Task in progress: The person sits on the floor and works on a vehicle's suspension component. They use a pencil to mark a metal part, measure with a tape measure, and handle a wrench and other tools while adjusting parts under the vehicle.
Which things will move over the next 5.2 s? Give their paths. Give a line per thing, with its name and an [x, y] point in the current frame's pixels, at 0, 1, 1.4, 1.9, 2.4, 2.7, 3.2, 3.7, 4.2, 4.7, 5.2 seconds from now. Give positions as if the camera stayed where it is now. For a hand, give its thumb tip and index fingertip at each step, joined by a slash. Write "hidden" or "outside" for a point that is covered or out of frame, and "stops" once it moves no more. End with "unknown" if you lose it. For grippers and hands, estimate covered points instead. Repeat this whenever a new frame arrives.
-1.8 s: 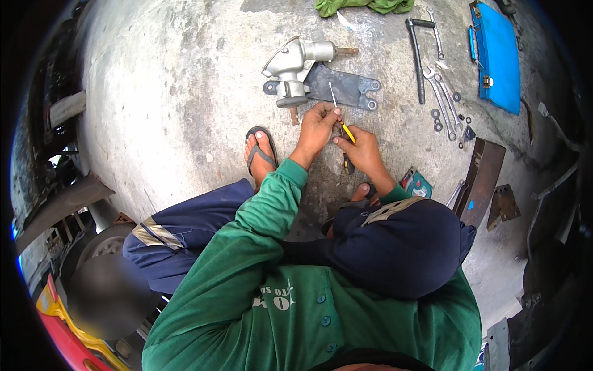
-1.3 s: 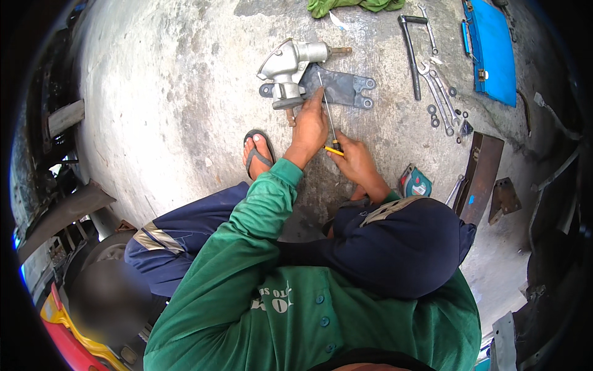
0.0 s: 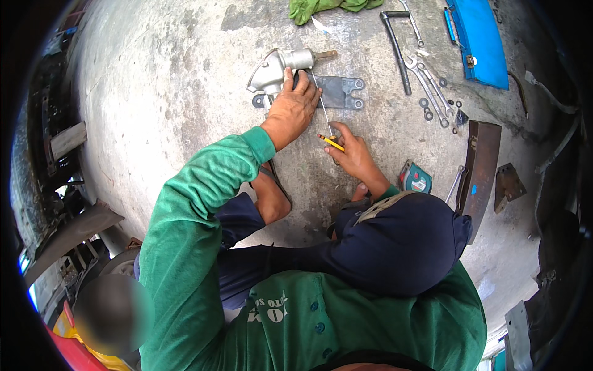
yellow pencil: [335, 145] [337, 143] [356, 138] [480, 163] [401, 165] [407, 168] [434, 98] [353, 95] [353, 131] [333, 141] [329, 137]
right hand: [328, 149]/[332, 125] [327, 149]/[334, 124] [346, 143]/[351, 128] [382, 225]/[385, 204] [328, 223]/[332, 213] [338, 221]/[341, 211] [415, 87]/[411, 101] [351, 99]/[350, 89] [336, 123]/[345, 120] [328, 147]/[330, 127] [330, 144]/[327, 121]

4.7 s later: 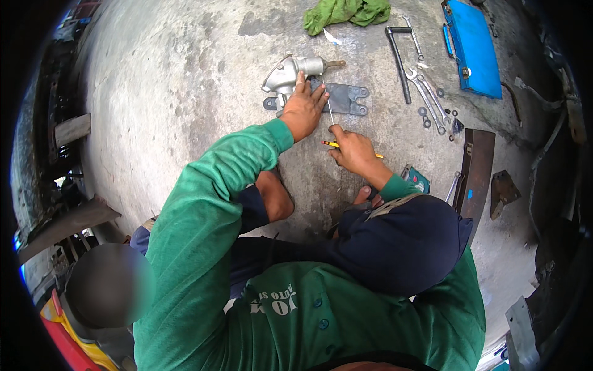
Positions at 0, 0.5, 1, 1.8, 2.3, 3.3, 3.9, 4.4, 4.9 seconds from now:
yellow pencil: [337, 146] [333, 142] [332, 142] [353, 94] [345, 96] [351, 97] [357, 104] [363, 119] [338, 133]
right hand: [332, 151]/[335, 132] [334, 149]/[332, 127] [333, 149]/[332, 127] [352, 96]/[352, 89] [346, 98]/[344, 92] [354, 95]/[349, 95] [362, 104]/[355, 102] [363, 107]/[359, 109] [329, 140]/[336, 126]

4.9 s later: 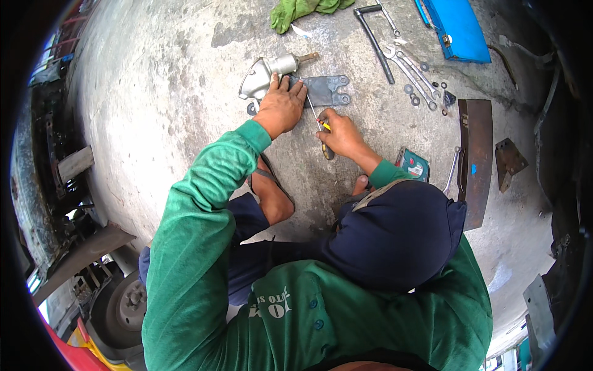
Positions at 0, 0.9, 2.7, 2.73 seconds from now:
left hand: [291, 108]/[304, 85] [297, 103]/[301, 86] [280, 125]/[304, 90] unknown

